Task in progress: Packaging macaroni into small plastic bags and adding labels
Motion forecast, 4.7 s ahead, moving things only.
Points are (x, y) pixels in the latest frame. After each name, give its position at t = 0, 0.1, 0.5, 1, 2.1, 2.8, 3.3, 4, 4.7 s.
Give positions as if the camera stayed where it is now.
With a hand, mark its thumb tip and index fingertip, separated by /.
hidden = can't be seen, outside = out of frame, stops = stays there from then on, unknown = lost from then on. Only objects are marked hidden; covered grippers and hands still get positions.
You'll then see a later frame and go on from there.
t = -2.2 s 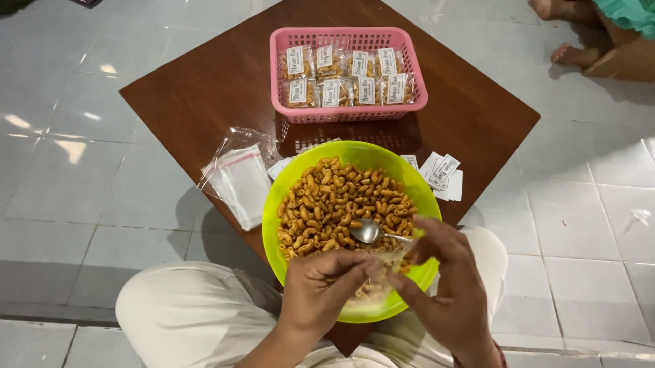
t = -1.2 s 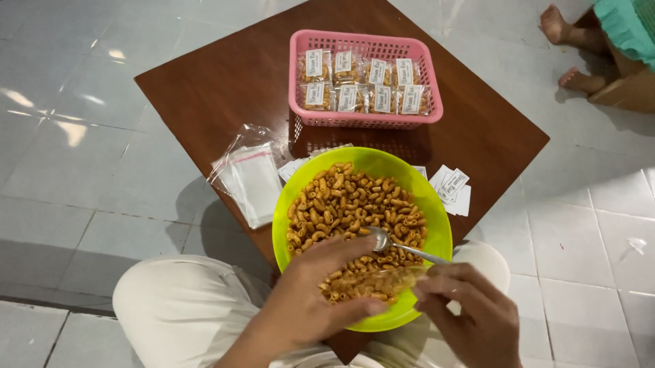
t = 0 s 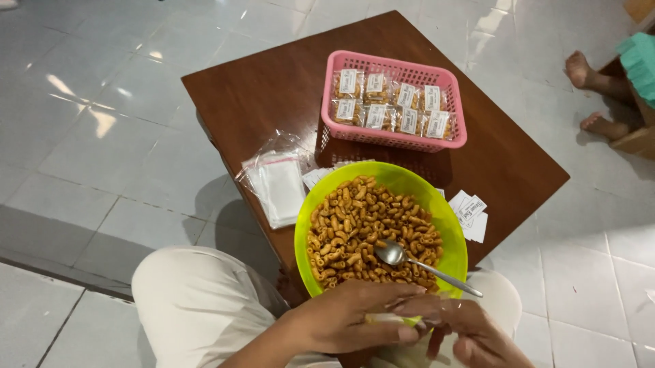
small clear plastic bag: (404, 312) (413, 303) (347, 261) (342, 252) stops
metal spoon: (418, 264) (418, 264) (418, 264) (445, 259) (432, 294) (436, 283) (454, 298) (440, 299) (430, 294)
left hand: (404, 337)/(419, 295) (401, 310)/(421, 294) (323, 243)/(363, 241) (314, 239)/(354, 238) (311, 242)/(350, 236) (316, 240)/(353, 237) (319, 236)/(356, 234) (320, 238)/(358, 231) (316, 235)/(356, 231)
right hand: (460, 338)/(403, 313) (453, 321)/(402, 307) (468, 285)/(490, 259) (487, 276)/(475, 269) (483, 327)/(480, 318) (495, 298)/(487, 289) (505, 309)/(501, 300) (492, 317)/(492, 309) (487, 297)/(487, 284)

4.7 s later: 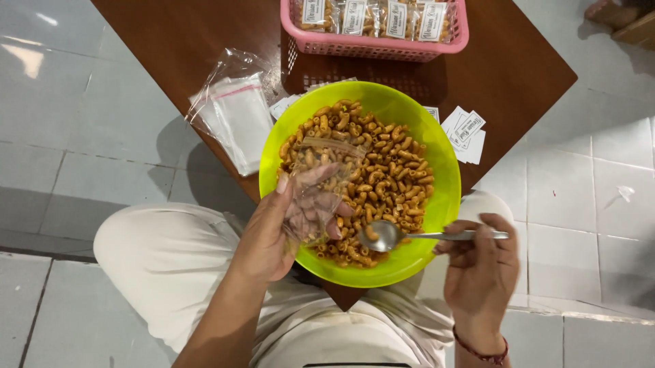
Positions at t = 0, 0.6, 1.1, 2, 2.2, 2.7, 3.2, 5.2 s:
metal spoon: (425, 236) (431, 251) (411, 249) (415, 247) (399, 243) (425, 234) (439, 234) (511, 211)
left hand: (284, 180)/(335, 169) (285, 179)/(336, 166) (285, 177)/(337, 167) (284, 177)/(338, 166) (287, 179)/(339, 167) (284, 178)/(338, 168) (286, 177)/(338, 167) (321, 214)/(352, 176)
right hand: (485, 229)/(485, 215) (493, 249)/(491, 239) (465, 250)/(464, 239) (469, 243)/(468, 231) (446, 245)/(444, 233) (483, 236)/(481, 224) (498, 230)/(495, 223) outside

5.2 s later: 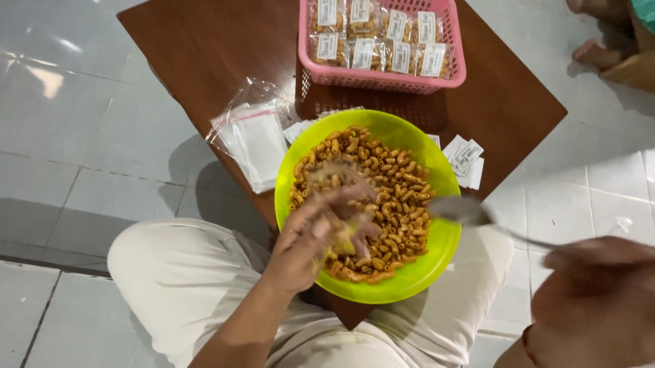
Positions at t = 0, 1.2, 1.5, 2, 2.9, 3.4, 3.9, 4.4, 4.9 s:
small clear plastic bag: (340, 213) (344, 209) (339, 208) (335, 206) (333, 206) stops
metal spoon: (504, 231) (396, 260) (446, 256) (429, 247) (428, 258) (405, 268) (421, 235) (441, 230) (433, 243)
left hand: (333, 226)/(361, 194) (327, 214)/(356, 188) (323, 214)/(352, 188) (322, 212)/(350, 186) (317, 212)/(347, 186) (308, 207)/(343, 187) stops
right hand: (653, 272)/(644, 234) (447, 285)/(444, 273) (506, 262)/(510, 256) (486, 251)/(487, 244) (494, 259)/(486, 257) (458, 266)/(455, 267) (467, 238)/(468, 238) (501, 243)/(492, 237) (489, 250)/(482, 237)

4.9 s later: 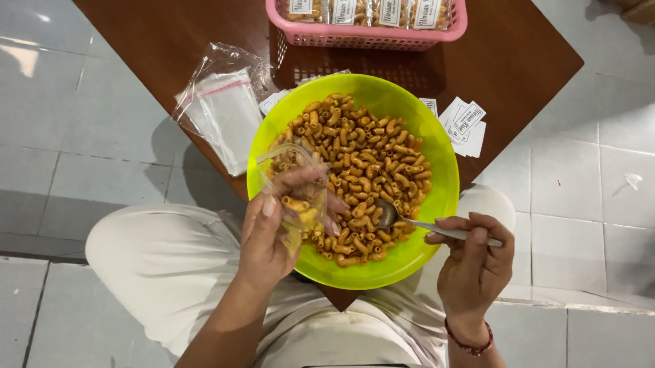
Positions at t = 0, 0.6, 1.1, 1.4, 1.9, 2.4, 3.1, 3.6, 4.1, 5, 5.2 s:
small clear plastic bag: (297, 196) (298, 193) (327, 199) (362, 213) (362, 218) (341, 204) (302, 175) (310, 175) (332, 186) (344, 189) (320, 186)
metal spoon: (425, 226) (435, 224) (489, 231) (522, 243) (424, 252) (507, 202) (444, 211) (430, 215) (492, 215) (483, 203) (485, 207)
left hand: (273, 199)/(319, 171) (274, 199)/(316, 172) (302, 213)/(337, 176) (336, 237)/(359, 187) (341, 241)/(362, 194) (304, 207)/(340, 178) (282, 174)/(313, 148) (337, 214)/(310, 148) (348, 219)/(331, 147) (352, 230)/(342, 167) (335, 202)/(333, 159)
right hand: (487, 233)/(480, 218) (498, 223)/(490, 212) (613, 233)/(612, 221) outside/(652, 264) (510, 341)/(525, 322) (611, 226)/(605, 234) (506, 218)/(500, 207) (495, 211)/(488, 201) (629, 230)/(632, 219) (610, 250)/(638, 267) (598, 232)/(610, 237)

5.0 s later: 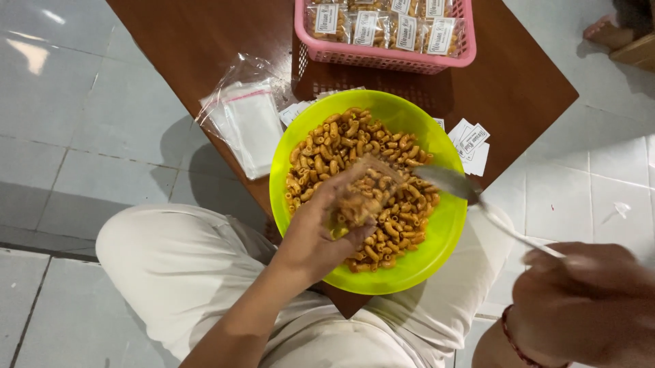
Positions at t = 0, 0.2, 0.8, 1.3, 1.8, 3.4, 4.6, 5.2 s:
small clear plastic bag: (363, 194) (341, 190) (339, 190) (342, 189) (335, 186) (330, 176) (342, 194) (405, 214)
metal spoon: (491, 215) (493, 218) (474, 229) (452, 229) (435, 228) (476, 225) (430, 222) hidden
left hand: (369, 233)/(362, 174) (356, 204)/(353, 165) (339, 184)/(354, 171) (345, 190)/(355, 176) (347, 200)/(343, 163) (359, 212)/(347, 156) (336, 182)/(354, 171) (402, 220)/(424, 192)
right hand: (608, 260)/(633, 276) (597, 243)/(609, 248) (561, 243)/(559, 234) (516, 226)/(508, 215) (498, 216)/(489, 206) (560, 235)/(592, 219) (476, 221)/(477, 211) (420, 231)/(418, 214)

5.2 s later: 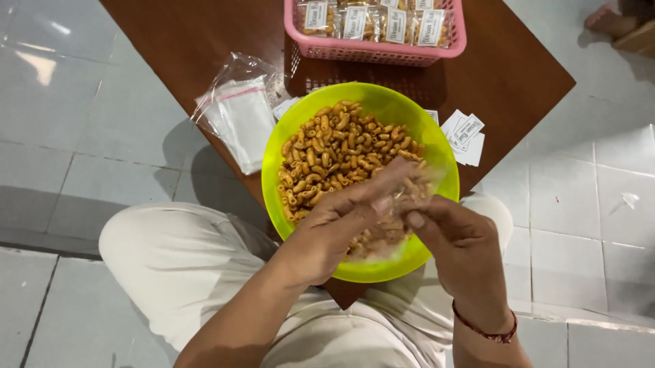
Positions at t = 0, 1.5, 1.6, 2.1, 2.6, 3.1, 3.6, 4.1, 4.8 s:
small clear plastic bag: (394, 210) (396, 147) (404, 133) (407, 133) (405, 141) (407, 142) (416, 155) (407, 146) (403, 142)
left hand: (387, 215)/(410, 187) (403, 162)/(401, 148) (410, 168)/(404, 139) (415, 183)/(407, 156) (398, 160)/(401, 154) (413, 191)/(404, 165) (397, 171)/(402, 163) (392, 168)/(392, 163) (395, 163)/(394, 153)
right hand: (413, 225)/(410, 208) (418, 184)/(415, 158) (420, 179)/(419, 153) (429, 167)/(416, 153) (433, 160)/(418, 148) (431, 155)/(427, 149) (415, 171)/(428, 152) (413, 181)/(418, 152) (401, 202)/(410, 149)

